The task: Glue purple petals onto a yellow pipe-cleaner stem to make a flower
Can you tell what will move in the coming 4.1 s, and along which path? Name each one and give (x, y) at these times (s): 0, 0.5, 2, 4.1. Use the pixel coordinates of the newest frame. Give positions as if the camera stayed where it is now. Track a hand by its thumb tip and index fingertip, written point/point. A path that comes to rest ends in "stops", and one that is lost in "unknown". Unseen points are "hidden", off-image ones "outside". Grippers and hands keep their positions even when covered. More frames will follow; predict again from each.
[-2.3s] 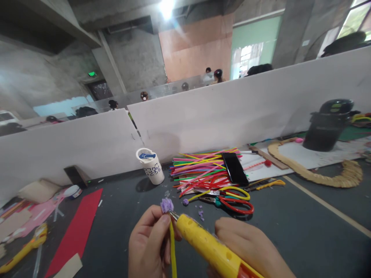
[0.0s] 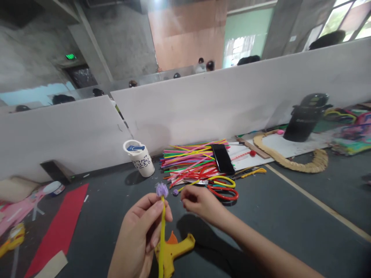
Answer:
purple flower on yellow pipe-cleaner stem: (163, 212) (188, 218) (189, 221) (196, 218)
left hand: (168, 199)/(167, 211) (191, 205)/(188, 214) (196, 209)/(191, 216) unknown
right hand: (181, 202)/(178, 203) (202, 205)/(201, 212) (202, 203)/(199, 190) (200, 221)/(192, 212)

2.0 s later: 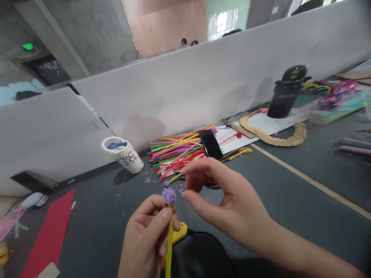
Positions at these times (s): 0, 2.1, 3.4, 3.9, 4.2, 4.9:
purple flower on yellow pipe-cleaner stem: (171, 217) (174, 215) (164, 215) (147, 211) (160, 209) (179, 197)
right hand: (182, 196)/(176, 184) (178, 217)/(168, 210) (183, 196)/(171, 180) (210, 154)/(228, 173) (200, 164)/(199, 174) (178, 202)/(186, 209)

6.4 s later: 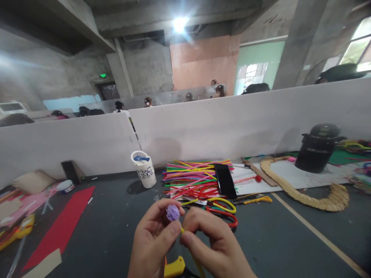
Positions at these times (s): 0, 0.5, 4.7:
purple flower on yellow pipe-cleaner stem: (180, 227) (186, 227) (160, 216)
yellow hot glue gun: (173, 269) (173, 269) (158, 263)
left hand: (182, 217)/(178, 206) (184, 230)/(186, 216) (164, 200)/(160, 206)
right hand: (184, 233)/(192, 251) (193, 233)/(189, 250) (169, 257)/(164, 261)

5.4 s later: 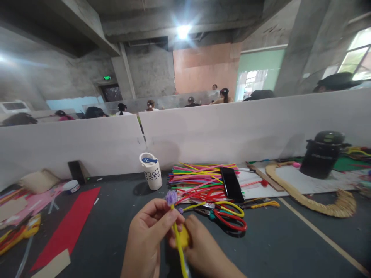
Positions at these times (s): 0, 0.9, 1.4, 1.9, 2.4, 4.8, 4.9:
purple flower on yellow pipe-cleaner stem: (174, 220) (181, 221) (182, 220) (212, 230) (213, 231) (216, 243) (217, 243)
yellow hot glue gun: (183, 262) (227, 246) (237, 243) (246, 211) (249, 223) (260, 240) (260, 236)
left hand: (181, 208)/(176, 212) (185, 211)/(182, 212) (188, 210)/(178, 216) (219, 233)/(208, 238) (222, 236)/(212, 241) unknown

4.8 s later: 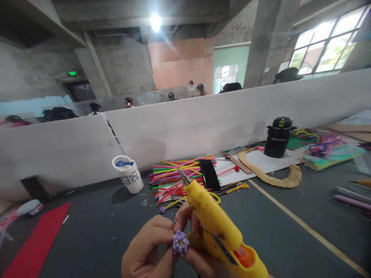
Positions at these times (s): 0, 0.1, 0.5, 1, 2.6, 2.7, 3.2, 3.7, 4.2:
purple flower on yellow pipe-cleaner stem: (180, 244) (178, 246) (180, 247) (177, 231) (156, 230) stops
yellow hot glue gun: (220, 230) (219, 228) (220, 228) (207, 204) (200, 246) hidden (196, 246) stops
right hand: (177, 250)/(193, 237) (176, 254)/(193, 238) (177, 257)/(193, 236) (181, 218)/(184, 210) outside/(207, 276) outside outside outside outside/(218, 277)

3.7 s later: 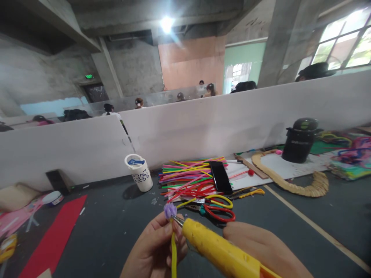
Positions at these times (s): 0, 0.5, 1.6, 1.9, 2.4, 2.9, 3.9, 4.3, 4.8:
purple flower on yellow pipe-cleaner stem: (173, 231) (173, 230) (159, 223) (150, 226) (150, 222) (153, 221) (162, 224) (162, 223) (185, 229)
yellow hot glue gun: hidden hidden (233, 235) (176, 236) (172, 263) stops
left hand: (178, 222)/(179, 225) (179, 224)/(179, 222) (163, 208)/(162, 218) (153, 209)/(152, 217) (154, 207)/(153, 212) (158, 207)/(156, 216) (165, 209)/(164, 214) (165, 209)/(165, 215) (189, 215)/(190, 211)
right hand: outside outside (202, 242)/(213, 237) (191, 253)/(181, 239) (186, 219)/(184, 210) (180, 218)/(180, 209) unknown

